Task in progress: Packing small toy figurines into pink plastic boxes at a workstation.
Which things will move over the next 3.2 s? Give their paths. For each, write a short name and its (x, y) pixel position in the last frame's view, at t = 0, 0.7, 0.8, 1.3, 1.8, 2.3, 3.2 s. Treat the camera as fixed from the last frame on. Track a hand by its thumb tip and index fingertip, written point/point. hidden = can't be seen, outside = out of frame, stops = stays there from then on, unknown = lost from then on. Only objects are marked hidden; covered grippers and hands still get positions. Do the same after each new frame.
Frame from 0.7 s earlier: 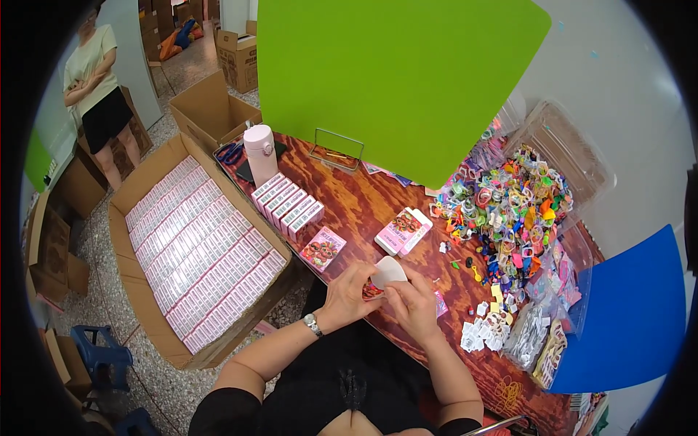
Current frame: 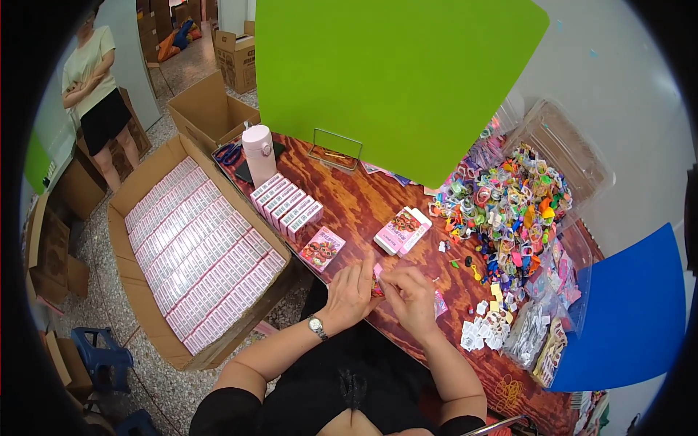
pink toy carton: (375, 283) (376, 286) (378, 286) (380, 287) (389, 282) (378, 289) (388, 290)
colorful picture card: (440, 304) (440, 304) (440, 304) (440, 304) (440, 304) (440, 304) (421, 290)
left hand: (382, 295)/(369, 252) (379, 298)/(365, 252) (378, 298)/(368, 253) (374, 293)/(374, 257) (384, 311)/(373, 247) (386, 310)/(376, 266) (394, 306)/(381, 274)
right hand: (387, 283)/(386, 274) (390, 293)/(393, 272) (391, 292)/(395, 271) (393, 289)/(396, 270) (413, 284)/(418, 267) (425, 304)/(439, 289) (436, 292)/(436, 284)

